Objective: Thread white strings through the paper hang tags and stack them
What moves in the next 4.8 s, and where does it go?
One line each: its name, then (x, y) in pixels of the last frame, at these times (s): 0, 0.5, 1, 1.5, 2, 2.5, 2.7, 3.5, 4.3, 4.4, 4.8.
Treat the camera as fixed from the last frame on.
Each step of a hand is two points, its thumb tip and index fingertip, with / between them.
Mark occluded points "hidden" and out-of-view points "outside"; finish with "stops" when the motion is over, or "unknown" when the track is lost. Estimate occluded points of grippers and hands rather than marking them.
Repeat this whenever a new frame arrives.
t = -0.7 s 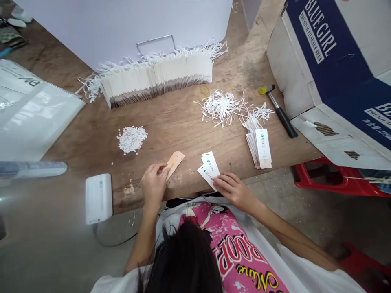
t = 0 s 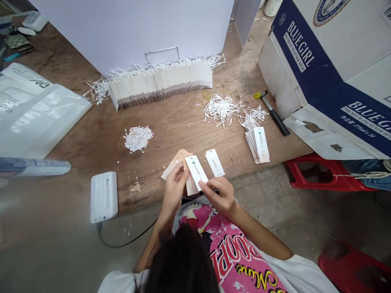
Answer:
white and peach hang tag pair: (196, 173) (180, 176) (179, 178) (179, 180) (182, 159) (193, 165) (202, 169) (208, 173) (217, 181) (216, 181) (201, 171)
white string: hidden hidden hidden (214, 113) (216, 167) (232, 182) (248, 178) (242, 176) (249, 190) (249, 187) (237, 171)
left hand: (187, 169)/(186, 162) (180, 171)/(178, 167) (178, 172)/(178, 168) (179, 172)/(178, 167) (189, 168)/(200, 162) (210, 177)/(210, 180) (217, 181)/(215, 186) (221, 183)/(221, 189) (227, 192)/(224, 199) (226, 190)/(224, 197) (209, 175)/(208, 169)
right hand: (207, 188)/(199, 184) (208, 123)/(206, 124) (210, 113)/(208, 113) (212, 108)/(209, 110) (219, 161)/(223, 168) (248, 191)/(246, 198) (285, 179)/(276, 189) (267, 165)/(275, 148) (331, 183)/(306, 177) (326, 175)/(311, 171) (285, 149)/(272, 153)

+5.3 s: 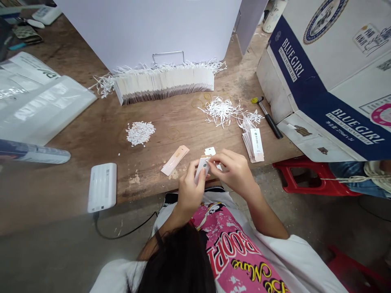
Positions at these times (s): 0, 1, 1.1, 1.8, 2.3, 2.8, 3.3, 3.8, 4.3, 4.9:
white and peach hang tag pair: (202, 169) (208, 174) (209, 174) (208, 174) (207, 175) (206, 178) (210, 181) (216, 178) (209, 175) (212, 170)
white string: (215, 165) (215, 168) (216, 168) (225, 152) (228, 150) (231, 161) (234, 169) (237, 165) (227, 165) (222, 164)
left hand: (204, 168)/(205, 163) (209, 176)/(213, 172) (209, 176)/(215, 172) (208, 176)/(213, 172) (211, 177)/(213, 172) (215, 183)/(206, 167) (216, 190)/(214, 184) (209, 180)/(212, 180) (211, 171)/(209, 167) (212, 173)/(212, 169)
right hand: (211, 162)/(209, 165) (213, 168)/(212, 164) (214, 168)/(214, 165) (241, 142)/(237, 143) (244, 144)/(244, 139) (250, 154)/(248, 151) (259, 160)/(257, 160) (258, 159)/(257, 160) (234, 176)/(232, 171) (216, 173)/(218, 173)

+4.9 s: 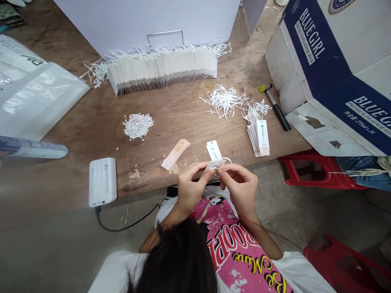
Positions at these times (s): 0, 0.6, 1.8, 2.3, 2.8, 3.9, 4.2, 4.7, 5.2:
white and peach hang tag pair: (214, 165) (217, 168) (262, 161) (265, 133) stops
white and peach hang tag pair: (214, 151) (214, 151) (214, 151) (214, 151) (214, 151) (190, 163) (185, 166) (176, 162) (177, 159)
white string: (225, 160) (226, 164) (283, 140) (263, 110) hidden hidden hidden hidden hidden
left hand: (214, 170)/(214, 165) (215, 172)/(208, 164) (255, 166)/(253, 163) (263, 146)/(262, 153) (198, 150)/(197, 148) (190, 163)/(185, 154) (187, 160)/(181, 155) (179, 155)/(174, 153) (179, 152)/(171, 145)
right hand: (219, 170)/(220, 170) (221, 172)/(219, 172) (292, 132)/(289, 135) (262, 102)/(266, 103) (239, 138)/(235, 126) (197, 182)/(190, 179) (196, 173)/(192, 167) (235, 117)/(232, 117) (236, 109)/(237, 109)

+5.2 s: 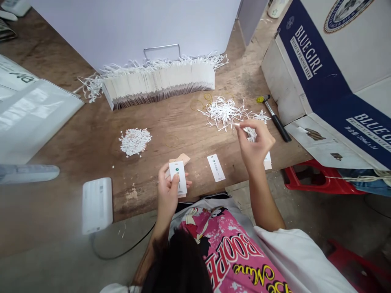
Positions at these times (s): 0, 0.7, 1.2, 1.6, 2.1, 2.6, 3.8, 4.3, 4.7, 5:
white and peach hang tag pair: (178, 177) (194, 170) (187, 171) (197, 174) (210, 196) (216, 205) (216, 195) (215, 194) (220, 190) (222, 191)
white string: (238, 126) (222, 193) (239, 188) (244, 196) (231, 192) (233, 201) (233, 205) (229, 215) (231, 201) (235, 200)
left hand: (180, 172)/(171, 163) (213, 190)/(215, 189) (202, 184)/(203, 186) (212, 189)/(213, 191) (217, 204)/(214, 191) (222, 215)/(219, 213) (223, 199)/(222, 198) (222, 199)/(223, 187) (220, 204)/(231, 194) (219, 204)/(234, 197)
right hand: (239, 128)/(239, 128) (224, 200)/(227, 198) (262, 191)/(267, 193) (292, 208)/(277, 195) (228, 195)/(231, 193) (230, 215)/(229, 208) (235, 207)/(237, 212) (237, 215)/(241, 215) (239, 203)/(247, 199) (240, 204)/(247, 199)

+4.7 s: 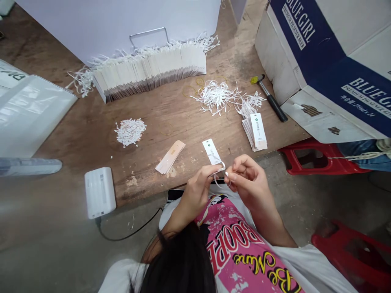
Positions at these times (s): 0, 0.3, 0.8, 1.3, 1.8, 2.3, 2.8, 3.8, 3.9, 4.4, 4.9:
white and peach hang tag pair: (214, 169) (216, 171) (207, 170) (206, 175) (209, 180) (208, 189) (200, 180) (200, 179) (200, 178) (199, 175) (202, 172)
white string: (220, 173) (224, 172) (224, 178) (225, 187) (224, 163) (222, 167) (222, 157) (211, 174) (211, 174) (210, 173) (205, 168)
left hand: (212, 179)/(221, 169) (211, 180)/(224, 170) (209, 175)/(213, 163) (211, 171)/(214, 166) (213, 177)/(219, 173) (213, 190)/(220, 189) (207, 171)/(209, 169) (212, 178)/(202, 165) (211, 177)/(203, 167) (205, 175)/(205, 170) (204, 179)/(211, 170)
right hand: (227, 173)/(235, 170) (228, 174)/(236, 171) (240, 179)/(250, 177) (241, 196)/(248, 192) (232, 169)/(226, 163) (227, 154)/(230, 157) (218, 171)/(215, 170) (211, 179)/(209, 177) (211, 177)/(208, 179) (215, 174)/(213, 175) (209, 175)/(205, 177)

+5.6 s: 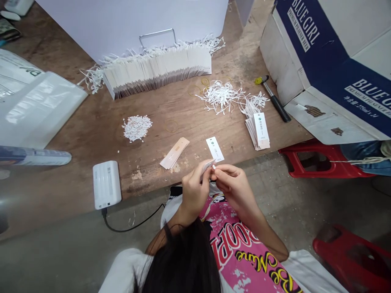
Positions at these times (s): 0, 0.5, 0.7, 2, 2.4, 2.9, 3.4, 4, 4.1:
white and peach hang tag pair: (207, 168) (214, 169) (214, 169) (212, 176) (212, 176) (211, 181) (207, 182) (206, 177) (206, 177)
white string: (214, 168) hidden hidden (219, 172) (232, 151) (233, 165) (218, 174) (214, 170) (214, 170)
left hand: (209, 169)/(214, 162) (210, 170)/(218, 165) (209, 171)/(218, 164) (220, 178)/(225, 173) (219, 179)/(222, 172) (217, 179)/(219, 183) (218, 182)/(219, 188) (212, 178)/(210, 185) (211, 179)/(209, 185)
right hand: (214, 171)/(214, 171) (218, 170)/(225, 181) (218, 170)/(226, 181) (222, 170)/(222, 167) (247, 133)/(248, 132) (259, 150)/(264, 152) (226, 179)/(221, 181) (217, 175)/(216, 181) (218, 176)/(216, 181)

